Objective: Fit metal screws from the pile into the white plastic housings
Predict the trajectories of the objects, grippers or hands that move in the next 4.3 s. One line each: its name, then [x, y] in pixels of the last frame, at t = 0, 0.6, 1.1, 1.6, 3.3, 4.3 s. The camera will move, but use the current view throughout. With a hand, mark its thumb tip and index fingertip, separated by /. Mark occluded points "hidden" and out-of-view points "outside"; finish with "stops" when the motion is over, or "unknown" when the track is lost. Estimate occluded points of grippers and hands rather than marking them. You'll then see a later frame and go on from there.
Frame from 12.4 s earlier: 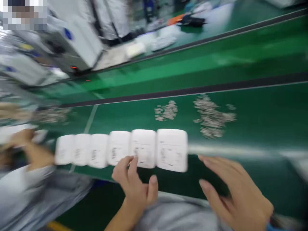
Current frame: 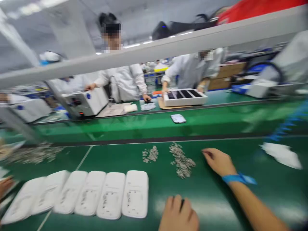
white plastic housing: hidden hidden outside outside [187, 203] [186, 205]
left hand: outside/[194, 216] outside/[191, 212] [200, 230]/[192, 210] [196, 223]/[192, 208] outside/[193, 223] [200, 228]/[193, 225]
right hand: [207, 156]/[204, 156] [209, 156]/[205, 156] [209, 156]/[205, 157] [251, 166]/[245, 165] [181, 184]/[179, 188] [191, 198]/[186, 197]

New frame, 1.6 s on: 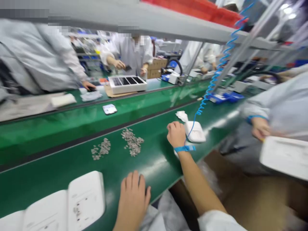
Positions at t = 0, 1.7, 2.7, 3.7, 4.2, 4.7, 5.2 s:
white plastic housing: [195, 132] [137, 177] [137, 179] [139, 180] [139, 179] [139, 182] [148, 207]
left hand: [147, 186]/[143, 177] [152, 189]/[144, 188] [148, 188]/[144, 190] [149, 189]/[145, 190] [148, 190]/[144, 186] [148, 193]/[145, 197] outside/[153, 225]
right hand: [172, 129]/[169, 130] [133, 164]/[132, 168] [140, 171]/[137, 172] [141, 168]/[137, 169] [139, 170]/[138, 168] [138, 173]/[136, 170] [147, 154]/[146, 153]

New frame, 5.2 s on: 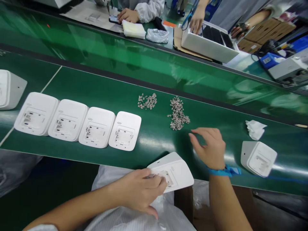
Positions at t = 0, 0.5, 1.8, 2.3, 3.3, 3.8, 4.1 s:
white plastic housing: [171, 173] [158, 154] [150, 138] stops
white plastic housing: [259, 158] [259, 158] [198, 157] [193, 155] stops
left hand: [161, 225]/[164, 183] [163, 196]/[157, 168] [203, 192]/[207, 168] [202, 183]/[198, 162] [203, 176]/[200, 166] [204, 174]/[199, 166] [205, 177]/[202, 165]
right hand: [191, 134]/[191, 132] [168, 113]/[168, 114] [219, 156]/[214, 152] [202, 150]/[194, 150] [202, 152]/[200, 148] [202, 153]/[198, 150] [202, 155]/[196, 151]

